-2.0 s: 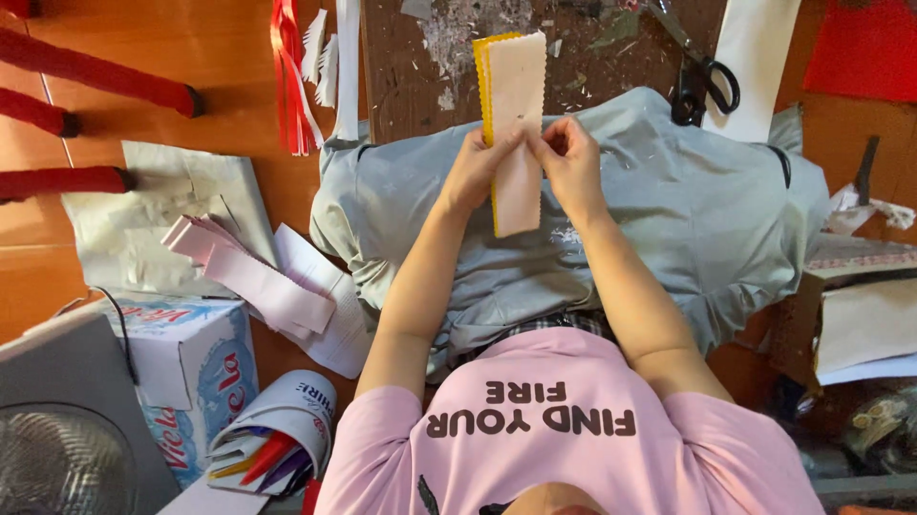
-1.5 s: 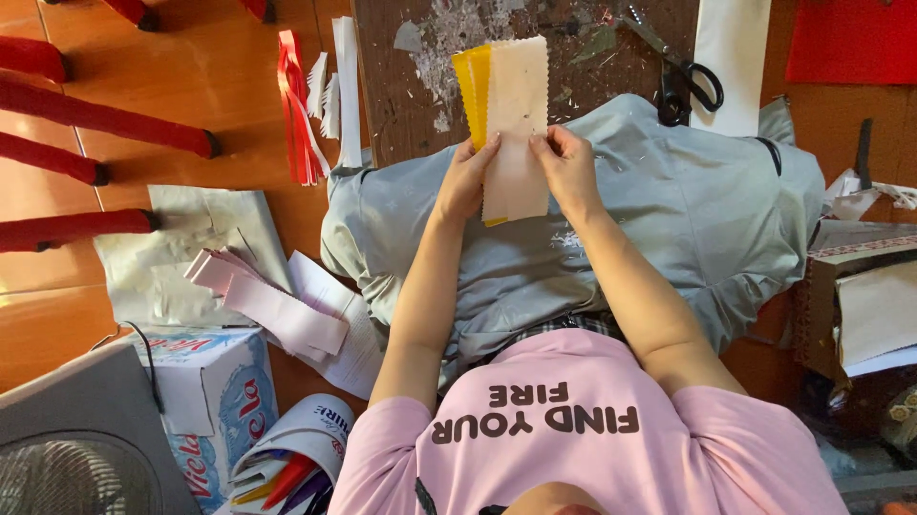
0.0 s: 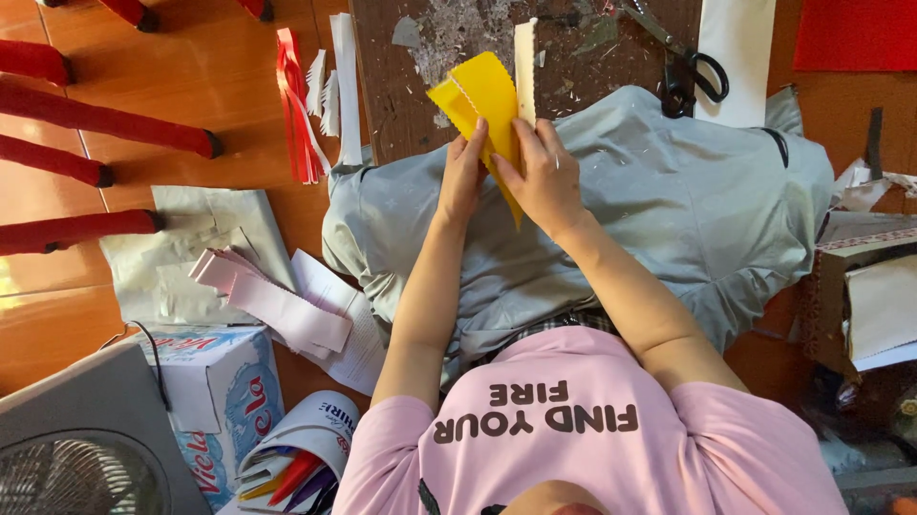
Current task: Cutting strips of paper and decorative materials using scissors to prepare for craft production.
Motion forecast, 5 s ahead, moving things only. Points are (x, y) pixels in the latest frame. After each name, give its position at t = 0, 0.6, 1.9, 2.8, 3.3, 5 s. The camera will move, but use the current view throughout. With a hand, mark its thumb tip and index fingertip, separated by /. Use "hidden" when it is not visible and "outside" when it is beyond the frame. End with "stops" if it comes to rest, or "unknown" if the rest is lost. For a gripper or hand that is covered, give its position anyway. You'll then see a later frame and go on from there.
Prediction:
yellow paper strip with white backing: (524, 93) (509, 109) (521, 116) (443, 157) (499, 141) (502, 118)
bunch of yellow and white paper strips: (473, 103) (455, 128) (471, 134) (439, 268) (291, 397) hidden
left hand: (479, 121)/(498, 123) (501, 131)/(503, 118) (481, 132)/(493, 124) (480, 216)/(520, 214) (350, 240)/(314, 209) unknown
right hand: (499, 157)/(513, 122) (511, 141)/(518, 142) (527, 141)/(536, 95) (480, 168)/(480, 160) (489, 99)/(493, 105) (501, 85)/(496, 91)

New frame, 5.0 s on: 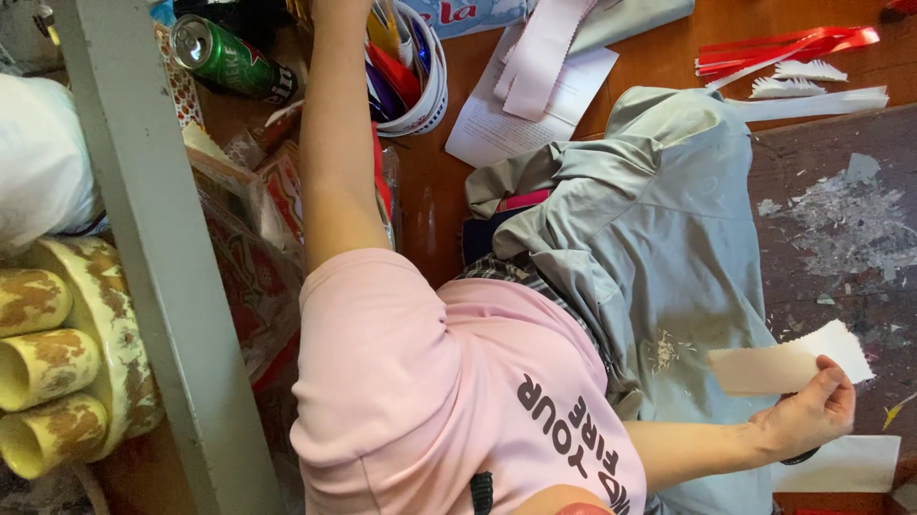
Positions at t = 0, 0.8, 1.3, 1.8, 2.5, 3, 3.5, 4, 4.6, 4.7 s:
yellow paper strip with white backing: (788, 365) (778, 366) (790, 351) (789, 351) (896, 386) (861, 351) (804, 378) (806, 379) (798, 374) (796, 376)
right hand: (835, 374)/(823, 364) (815, 370)/(807, 359) (825, 361)/(819, 348) (819, 352)/(814, 351) (862, 392)/(877, 395) (801, 366)/(821, 363) (869, 401)/(897, 420) (880, 407)/(907, 425) (855, 397)/(875, 410) (857, 395)/(877, 407)

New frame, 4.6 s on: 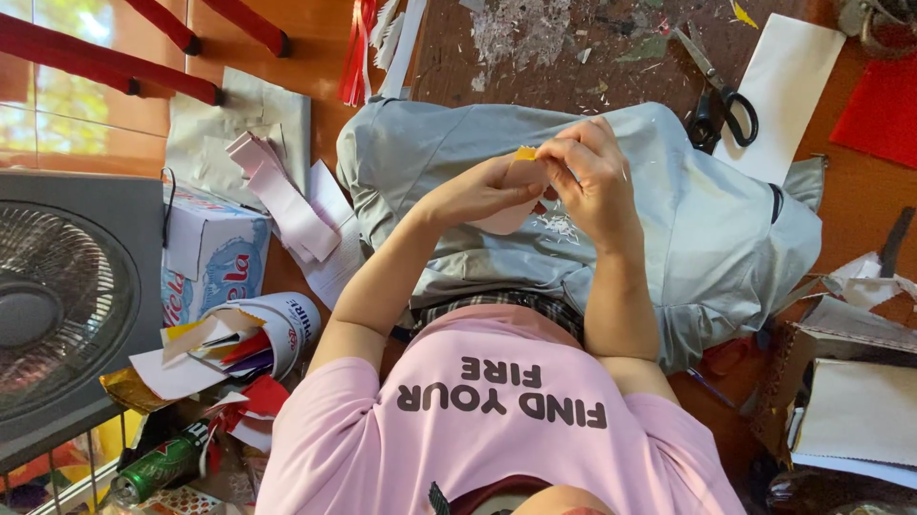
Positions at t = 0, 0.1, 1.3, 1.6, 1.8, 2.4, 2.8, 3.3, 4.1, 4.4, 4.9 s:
yellow paper strip with white backing: (516, 193) (517, 195) (544, 158) (546, 153) (544, 140) (532, 140) (525, 175) (514, 216) (525, 190) (525, 190) (530, 197)
left hand: (540, 186)/(553, 184) (540, 189)/(552, 191) (509, 191)/(526, 176) (462, 176)/(484, 153) (441, 161)/(469, 124) (449, 146)/(452, 108) (419, 183)/(423, 187) (492, 223)/(528, 210) (532, 178)/(546, 192) (528, 173)/(542, 194) (532, 181)/(542, 209)
right hand: (539, 159)/(545, 153) (538, 157)/(543, 151) (576, 142)/(578, 142) (642, 118)/(635, 125) (653, 115)/(643, 118) (640, 124)/(634, 135) (640, 165)/(636, 153) (615, 177)/(603, 184) (538, 155)/(537, 153) (535, 154)/(535, 155) (578, 122)/(574, 131)

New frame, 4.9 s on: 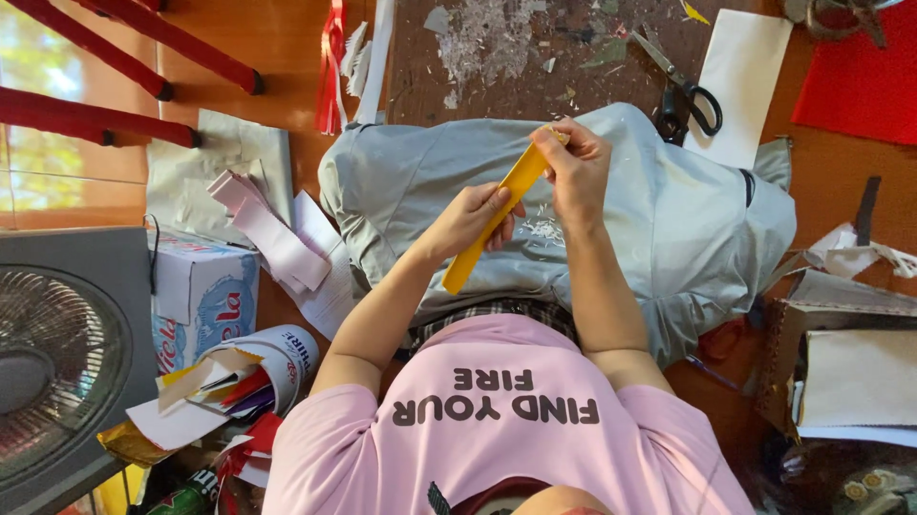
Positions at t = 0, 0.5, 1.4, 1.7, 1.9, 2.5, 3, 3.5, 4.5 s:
yellow paper strip with white backing: (504, 205) (542, 170) (602, 120) (506, 151) (490, 124) (432, 92) (473, 76) (598, 182) (515, 154)
black-handled scissors: (679, 86) (679, 86) (679, 86) (679, 86) (679, 86) (668, 84) (503, 126) (602, 224) (557, 129)
left hand: (505, 189)/(517, 215) (523, 172)/(535, 198) (501, 197)/(504, 221) (516, 112)/(528, 89) (501, 66)/(525, 67) (452, 39)/(465, 44) (483, 77)/(494, 88) (604, 193)/(606, 207) (523, 57)/(553, 81)
right hand: (542, 130)/(539, 138) (549, 134)/(545, 144) (573, 115)/(572, 130) (498, 159)/(501, 165) (528, 153)/(526, 152) (680, 130)/(695, 74) (510, 203)/(546, 114) (572, 295)/(630, 229) (525, 182)/(554, 156)

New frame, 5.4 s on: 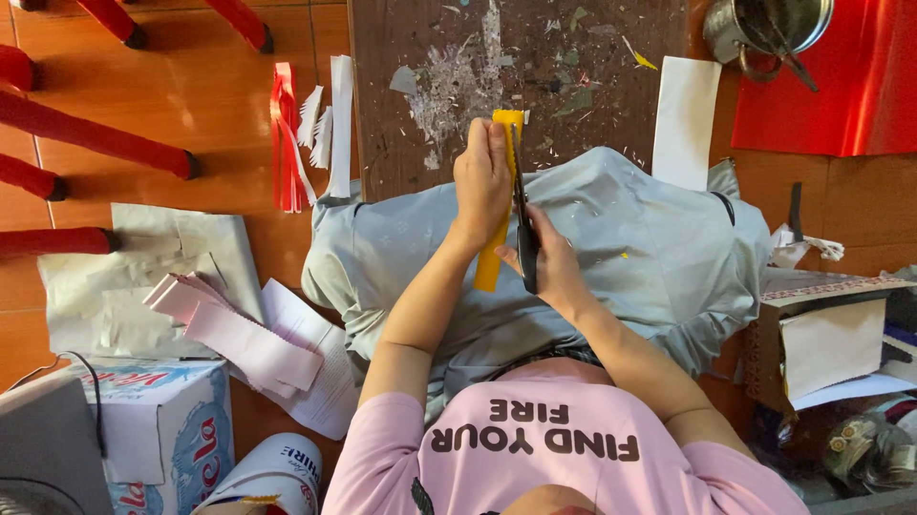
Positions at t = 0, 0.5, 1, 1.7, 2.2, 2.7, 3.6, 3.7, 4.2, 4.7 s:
yellow paper strip with white backing: (499, 197) (513, 184) (505, 176) (506, 150) (516, 131) (527, 117) (533, 101) (535, 94) (517, 107) (524, 107)
left hand: (498, 126)/(499, 141) (509, 136)/(507, 151) (498, 133)/(497, 149) (495, 135)/(496, 149) (503, 143)/(501, 159) (504, 144)/(506, 160) (511, 146)/(510, 164) (510, 144)/(508, 162) (500, 139)/(505, 157) (508, 142)/(510, 161)
right hand: (494, 252)/(518, 204) (505, 236)/(521, 195) (498, 248)/(519, 203) (495, 252)/(523, 194) (500, 247)/(523, 194) (498, 246)/(523, 201) (506, 240)/(529, 198) (506, 244)/(528, 197) (500, 248)/(522, 204) (504, 236)/(526, 193)

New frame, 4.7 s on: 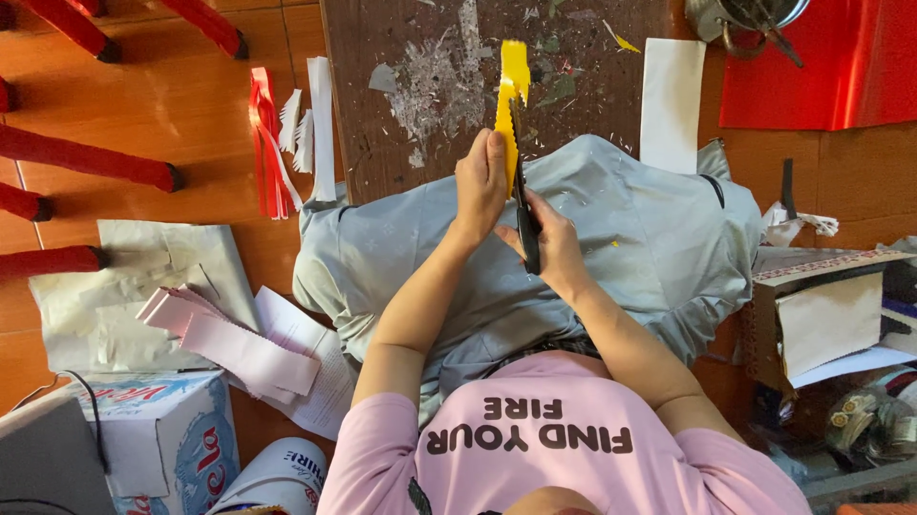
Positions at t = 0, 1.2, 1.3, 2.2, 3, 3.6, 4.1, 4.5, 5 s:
yellow paper strip with white backing: (510, 97) (511, 95) (500, 104) (463, 127) (455, 161) (211, 150) (196, 154) (214, 161) (214, 161)
black-handled scissors: (523, 200) (521, 202) (518, 208) (514, 210) (802, 198) (739, 181) (740, 165) (741, 175) (737, 216)
left hand: (496, 134)/(499, 154) (496, 129)/(495, 146) (491, 128)/(491, 142) (437, 109)/(479, 123) (446, 141)/(452, 133) (195, 121)/(180, 106) (177, 152)/(177, 155) (273, 155)/(260, 134) (411, 160)/(410, 145)
right hand: (497, 230)/(517, 185) (500, 236)/(517, 185) (495, 244)/(516, 186) (502, 243)/(523, 197) (759, 210)/(804, 199) (713, 188)/(720, 164) (726, 190)/(748, 168) (763, 171)/(750, 167) (725, 258)/(734, 238)

